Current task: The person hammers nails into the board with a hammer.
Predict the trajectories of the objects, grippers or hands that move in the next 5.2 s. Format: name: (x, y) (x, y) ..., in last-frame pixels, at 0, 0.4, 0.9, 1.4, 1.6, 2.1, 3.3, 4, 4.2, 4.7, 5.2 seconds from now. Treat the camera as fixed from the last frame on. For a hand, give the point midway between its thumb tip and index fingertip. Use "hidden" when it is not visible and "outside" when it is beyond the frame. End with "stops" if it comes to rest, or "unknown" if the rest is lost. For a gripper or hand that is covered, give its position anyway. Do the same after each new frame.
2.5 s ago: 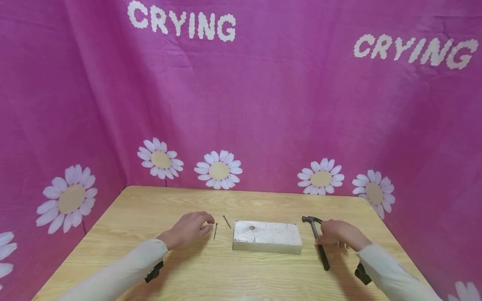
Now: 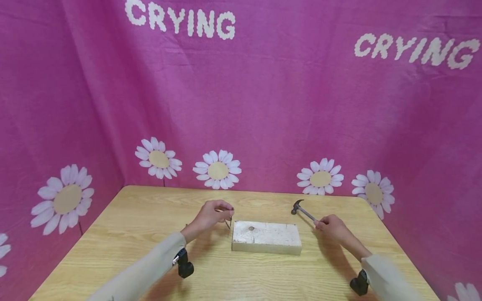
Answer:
small claw hammer: (313, 219) (305, 211) (296, 204) (289, 206) (289, 209) (288, 212) (279, 203) (277, 204) (272, 216) (273, 212) (274, 209)
dark metal nail: (232, 216) (238, 218) (247, 219) (250, 222) (251, 224) (256, 225) (247, 221) stops
left hand: (236, 209) (242, 208) (251, 210) (254, 213) (256, 215) (260, 215) (252, 214) stops
right hand: (315, 223) (309, 214) (302, 208) (296, 210) (295, 212) (295, 215) (285, 208) (282, 211) (279, 216) (281, 213) (282, 212)

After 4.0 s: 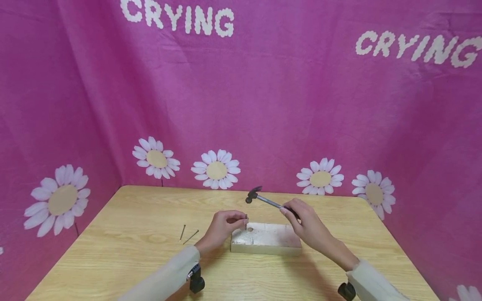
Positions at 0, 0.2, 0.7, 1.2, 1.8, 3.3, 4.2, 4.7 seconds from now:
small claw hammer: (276, 205) (271, 217) (273, 213) (273, 210) (276, 198) (274, 214) (272, 217) (271, 224)

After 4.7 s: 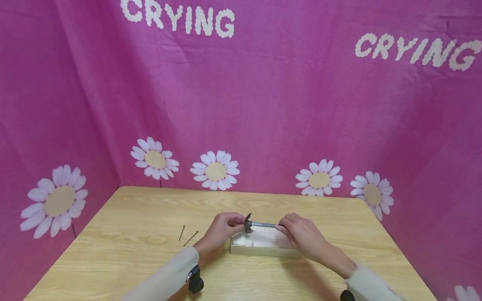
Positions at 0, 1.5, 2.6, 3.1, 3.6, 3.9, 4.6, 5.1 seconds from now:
small claw hammer: (271, 225) (273, 209) (276, 208) (277, 207) (287, 210) (288, 213) (297, 209) (299, 210)
left hand: (250, 221) (252, 219) (251, 218) (250, 219) (244, 212) (235, 212) (227, 221) (222, 227)
right hand: (280, 222) (282, 211) (283, 214) (285, 213) (294, 215) (295, 217) (303, 210) (305, 210)

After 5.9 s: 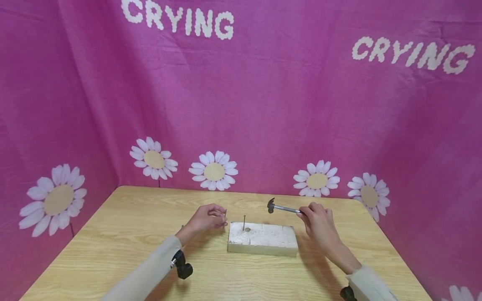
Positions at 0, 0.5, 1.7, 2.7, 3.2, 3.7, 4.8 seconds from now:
dark metal nail: (225, 220) (233, 214) (266, 223) (263, 224) stops
left hand: (229, 213) (238, 207) (271, 217) (268, 219) stops

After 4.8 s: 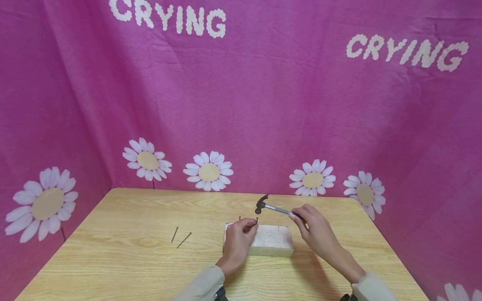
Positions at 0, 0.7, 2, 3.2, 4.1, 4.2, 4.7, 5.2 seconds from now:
small claw hammer: (283, 211) (287, 204) (290, 199) (283, 208) (284, 208) (288, 203) (286, 209) (282, 219)

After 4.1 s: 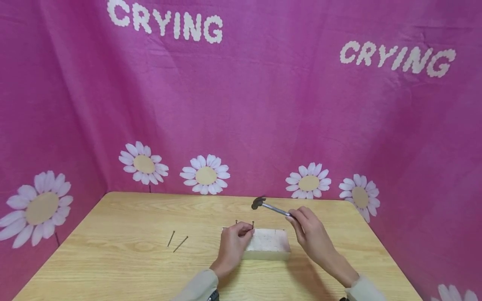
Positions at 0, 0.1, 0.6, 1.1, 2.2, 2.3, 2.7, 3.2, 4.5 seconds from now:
small claw hammer: (280, 211) (284, 205) (282, 211) (279, 222) (286, 208) (283, 214) (283, 212) (279, 222) (285, 206)

